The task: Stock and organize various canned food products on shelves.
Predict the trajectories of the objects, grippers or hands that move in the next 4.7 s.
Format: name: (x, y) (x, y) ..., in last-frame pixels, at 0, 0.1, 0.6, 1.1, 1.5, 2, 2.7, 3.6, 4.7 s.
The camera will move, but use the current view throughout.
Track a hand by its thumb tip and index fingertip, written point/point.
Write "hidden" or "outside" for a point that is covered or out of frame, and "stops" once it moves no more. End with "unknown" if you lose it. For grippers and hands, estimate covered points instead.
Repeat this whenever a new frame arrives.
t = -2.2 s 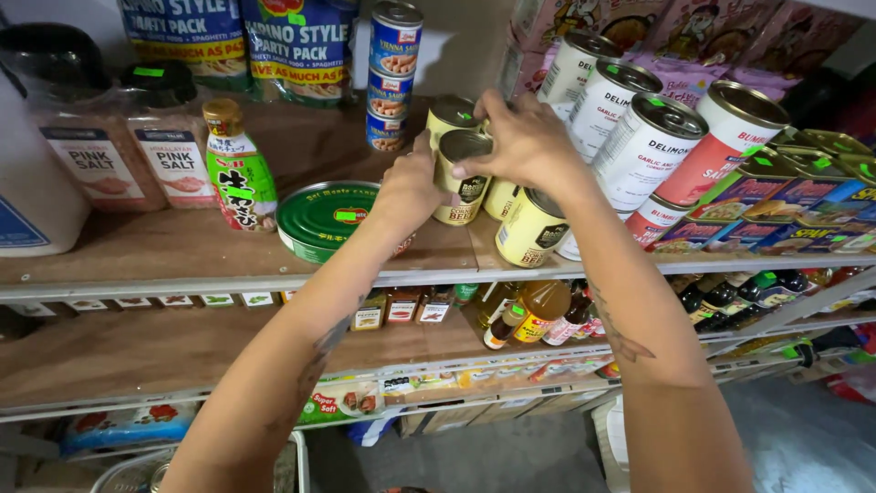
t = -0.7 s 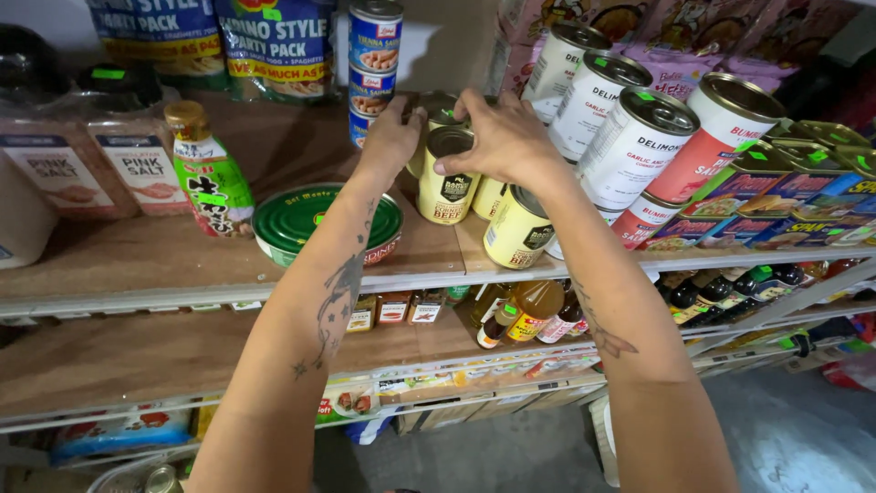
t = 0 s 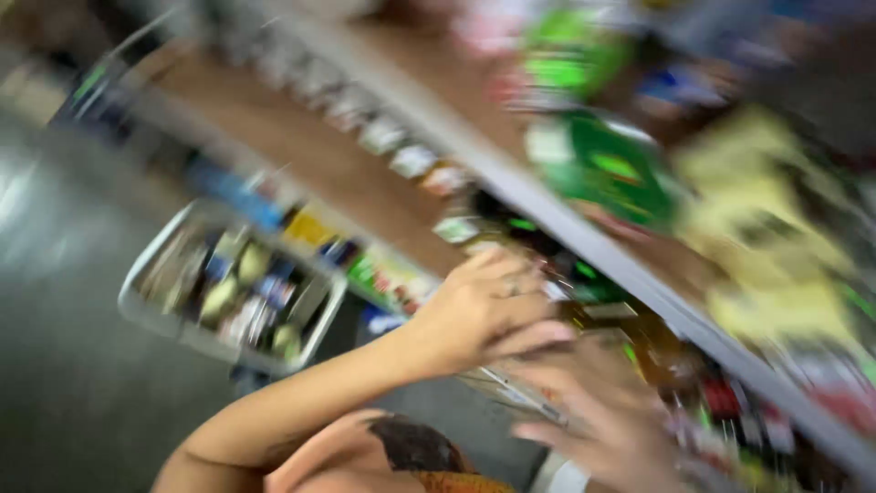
yellow corned beef can: (253, 263) (253, 263) (253, 263) (262, 269) (265, 266) (242, 275) (554, 316) (804, 282) (743, 275)
left hand: (551, 327)/(547, 309) (419, 308)/(415, 304) (270, 350)/(269, 353) (266, 341)/(264, 342) (257, 325)/(257, 327) (222, 275)/(246, 272) (509, 356)/(496, 246) (778, 330)/(775, 238) (841, 79)/(751, 82)
right hand: (533, 413)/(535, 359) (417, 366)/(415, 334) (302, 323)/(303, 319) (265, 263)/(293, 257) (271, 265)/(297, 253) (253, 290)/(269, 245) (553, 383)/(658, 311) (787, 318)/outside (871, 152)/(871, 125)

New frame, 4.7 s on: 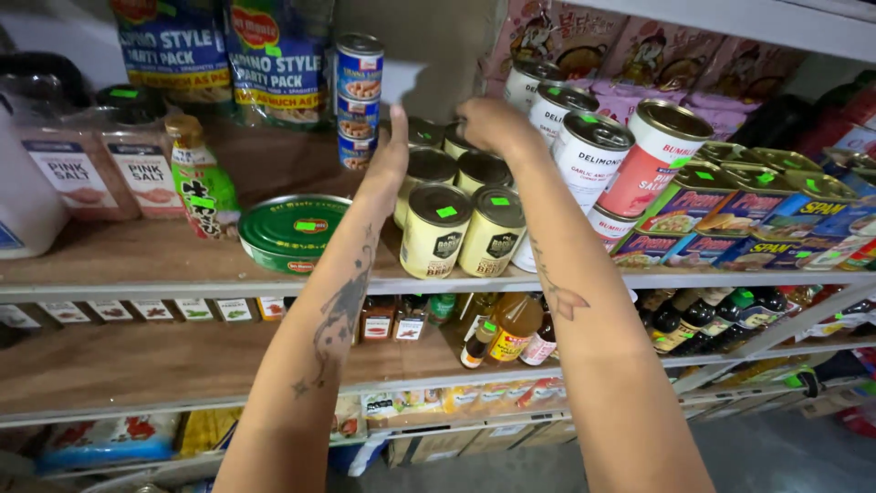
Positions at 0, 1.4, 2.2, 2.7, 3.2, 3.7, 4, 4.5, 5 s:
yellow corned beef can: outside outside outside outside outside outside (81, 446) (457, 120) (486, 129)
left hand: (399, 108)/(386, 129) outside outside outside outside outside outside/(115, 380) (462, 191)/(412, 108) (492, 165)/(457, 113)
right hand: (464, 127)/(455, 112) outside outside outside outside outside outside/(41, 355) (434, 133)/(437, 61) (475, 118)/(474, 69)

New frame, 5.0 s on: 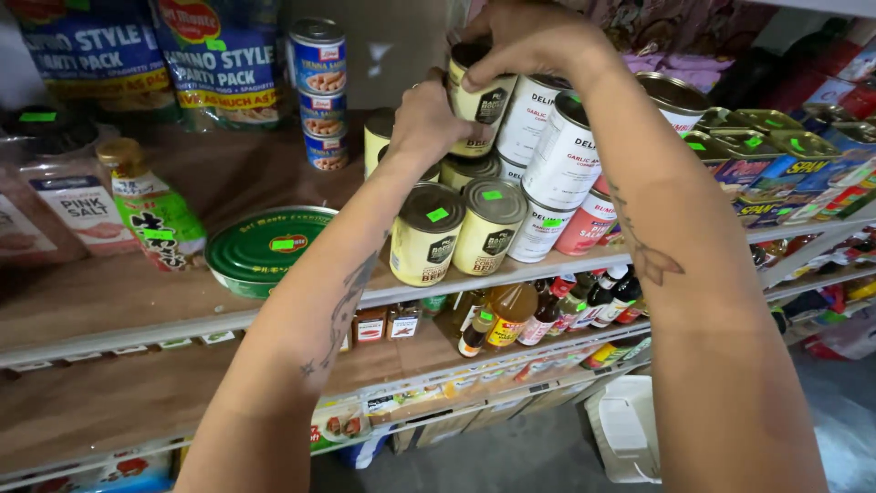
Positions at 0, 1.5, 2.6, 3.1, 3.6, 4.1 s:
yellow corned beef can: (479, 99) hidden hidden hidden hidden (437, 73)
yellow corned beef can: hidden hidden outside outside outside (134, 442)
left hand: (489, 136)/(448, 85) (378, 259)/(349, 245) outside outside outside (219, 461)/(140, 414)
right hand: (470, 89)/(462, 36) (413, 232)/(393, 198) outside outside outside (184, 473)/(167, 431)

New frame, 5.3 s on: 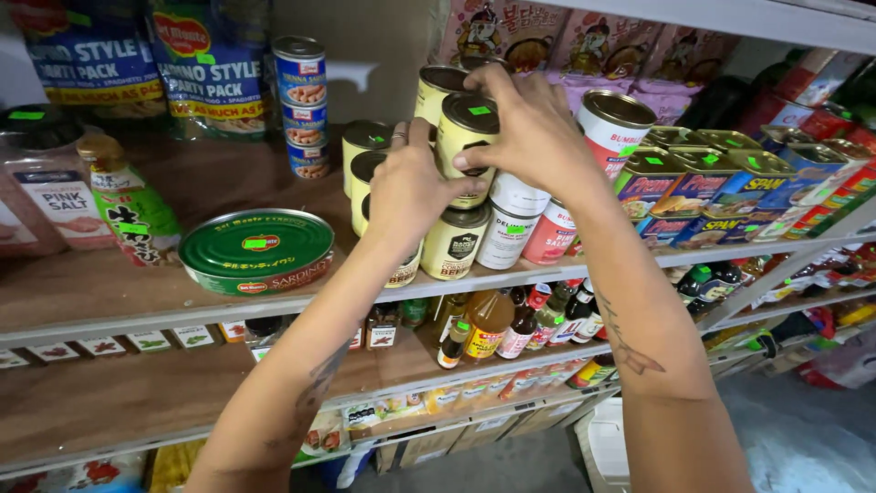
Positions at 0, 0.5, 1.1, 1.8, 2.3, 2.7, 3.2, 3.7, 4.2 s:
yellow corned beef can: (468, 148) (469, 147) (472, 147) hidden hidden hidden hidden hidden (471, 171)
left hand: (483, 190)/(430, 131) (483, 196)/(423, 143) (481, 191)/(431, 161) outside outside outside outside outside outside
right hand: (462, 165)/(477, 81) (489, 158)/(484, 89) (487, 152)/(489, 82) outside outside outside outside outside outside/(67, 458)

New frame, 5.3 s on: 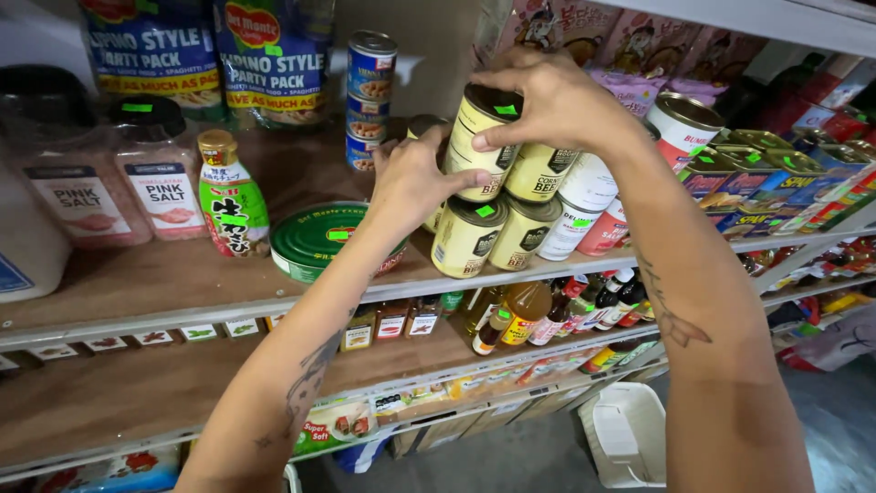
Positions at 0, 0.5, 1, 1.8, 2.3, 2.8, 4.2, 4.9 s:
yellow corned beef can: (483, 141) (484, 144) (479, 142) hidden hidden hidden hidden (471, 169)
yellow corned beef can: outside outside outside outside outside outside outside (371, 109)
left hand: (489, 182)/(451, 130) (485, 193)/(448, 132) (479, 189)/(443, 139) (344, 413)/(341, 408) outside outside outside (379, 157)/(326, 83)
right hand: (482, 149)/(478, 79) (487, 153)/(480, 79) (483, 149)/(481, 70) (395, 469)/(353, 429) outside outside outside/(33, 455) (380, 141)/(322, 57)

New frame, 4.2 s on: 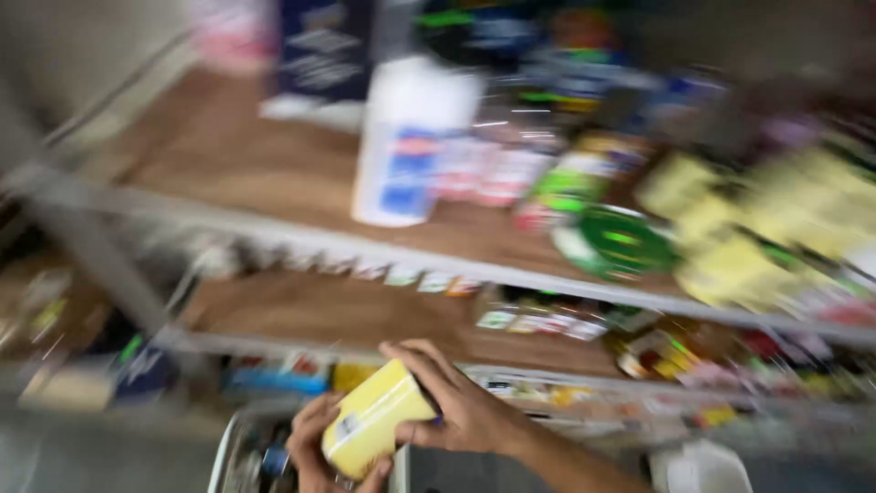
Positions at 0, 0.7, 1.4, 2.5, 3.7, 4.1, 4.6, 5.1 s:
yellow corned beef can: (376, 418) (783, 126) (770, 144) (767, 154) stops
large white Badia salt jar: (411, 140) (411, 140) (411, 140) (381, 112) (330, 95) (335, 98) (341, 96) (347, 86)
pink salt jar with plain black lid: (465, 162) (465, 162) (465, 162) (465, 162) (395, 123) stops
pink salt jar with green-stickered lid: (517, 167) (517, 167) (517, 167) (517, 167) (434, 127) (434, 125) (432, 101) (432, 101)
green wasabi bottle: (572, 185) (572, 185) (572, 185) (560, 189) (467, 169) (475, 167) (455, 165) (453, 164)
left hand: (396, 449)/(338, 404) (747, 169)/(729, 90) (773, 161)/(737, 133) (423, 152)/(337, 91) (389, 157)/(281, 93) (378, 168)/(281, 101) (388, 159)/(296, 84) (384, 147)/(315, 80)
right hand: (403, 431)/(397, 342) (791, 158)/(790, 71) (795, 141)/(768, 96) (545, 200)/(549, 138) (452, 152)/(453, 152) (454, 165)/(461, 132) (437, 179)/(475, 123) (611, 276)/(600, 191)

